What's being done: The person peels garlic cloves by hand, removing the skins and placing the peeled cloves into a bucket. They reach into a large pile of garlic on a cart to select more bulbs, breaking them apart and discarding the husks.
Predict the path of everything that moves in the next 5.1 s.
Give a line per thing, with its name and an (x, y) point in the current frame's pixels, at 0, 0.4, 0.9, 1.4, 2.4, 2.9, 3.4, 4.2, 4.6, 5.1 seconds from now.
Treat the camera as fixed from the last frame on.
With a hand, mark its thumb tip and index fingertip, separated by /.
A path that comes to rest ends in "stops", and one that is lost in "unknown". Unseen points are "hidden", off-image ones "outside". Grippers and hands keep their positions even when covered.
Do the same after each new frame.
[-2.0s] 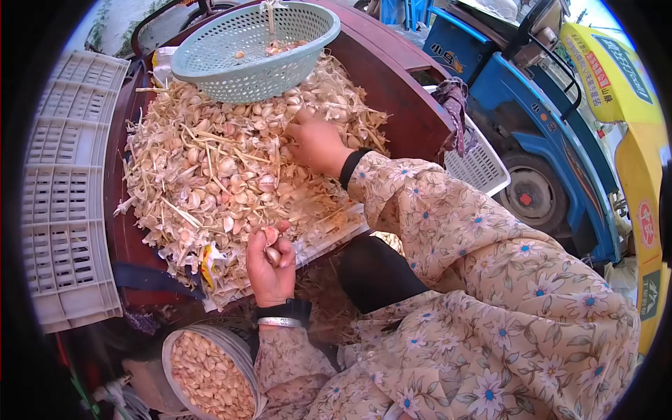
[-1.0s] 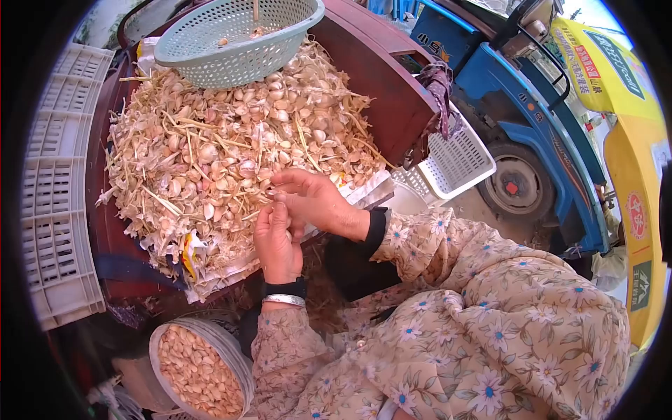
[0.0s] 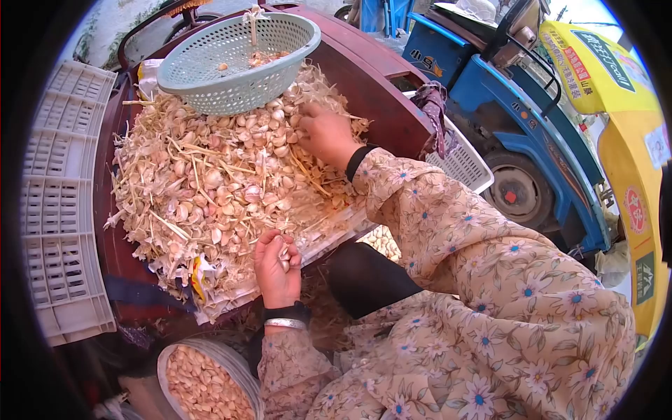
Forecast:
handful of garlic cloves: (284, 256) (298, 246) (284, 245) (275, 245) (333, 331) (409, 278) (414, 261) (425, 233) (422, 242) hidden
left hand: (277, 237)/(273, 230) (291, 229)/(292, 221) (266, 230)/(278, 224) (256, 237)/(263, 220) (327, 322)/(318, 304) (411, 270)/(403, 256) (417, 248)/(410, 239) (426, 219)/(421, 215) (426, 229)/(421, 224) (411, 218)/(402, 221)
right hand: (301, 136)/(301, 127) (302, 232)/(305, 222) (290, 188)/(293, 181) (297, 173)/(294, 168) (357, 297)/(339, 293) (424, 239)/(414, 236) (441, 246)/(436, 243) (431, 209)/(426, 218) (455, 235)/(455, 240) (461, 273)/(458, 265)

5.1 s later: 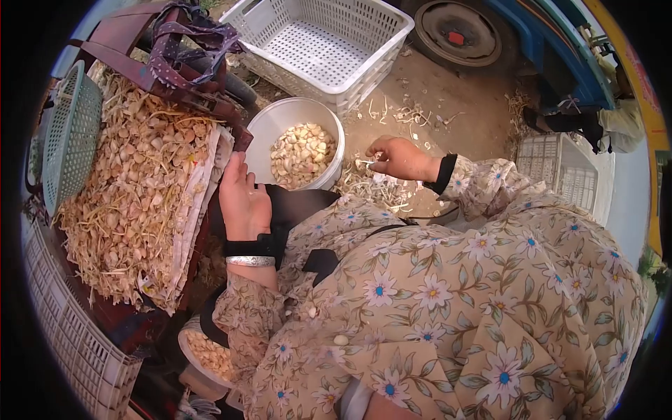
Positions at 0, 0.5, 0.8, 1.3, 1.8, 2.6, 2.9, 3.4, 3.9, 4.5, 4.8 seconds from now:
left hand: (233, 155)/(245, 151) (169, 413)/(148, 378) unknown
right hand: (374, 167)/(370, 156) (273, 222)/(267, 211) unknown

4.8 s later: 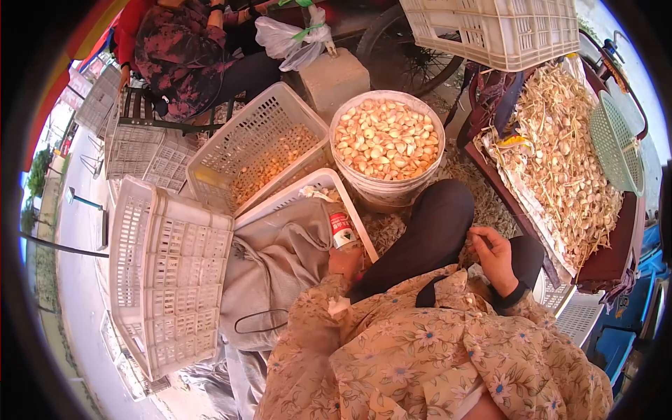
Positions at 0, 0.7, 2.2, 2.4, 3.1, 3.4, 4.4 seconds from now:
grey cloth garment: (275, 268) (275, 268) (278, 276) (279, 258) (239, 268) (260, 269) (251, 258)
left hand: (359, 249)/(335, 251) (291, 282)/(281, 273) (308, 254)/(305, 246) (232, 246)/(235, 238) (179, 287)/(175, 281) (217, 284)/(207, 279) (252, 275)/(241, 266)

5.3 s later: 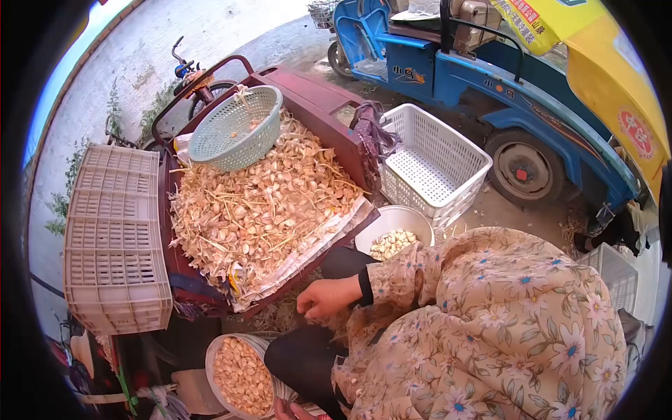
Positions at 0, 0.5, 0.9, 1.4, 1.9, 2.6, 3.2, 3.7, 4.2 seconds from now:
left hand: (290, 404)/(279, 399) (225, 418)/(181, 376) (273, 384)/(262, 374) (335, 361)/(324, 355) (338, 362)/(328, 356) (330, 388)/(317, 382) (283, 360)/(279, 354) (268, 235)/(263, 227) (261, 229)/(256, 224)
right hand: (310, 317)/(303, 311) (390, 338)/(261, 231) (408, 306)/(300, 172) (373, 251)/(284, 136) (249, 361)/(152, 282) (321, 300)/(313, 293) (305, 224)/(303, 215) (269, 222)/(265, 214) (261, 225)/(259, 216)

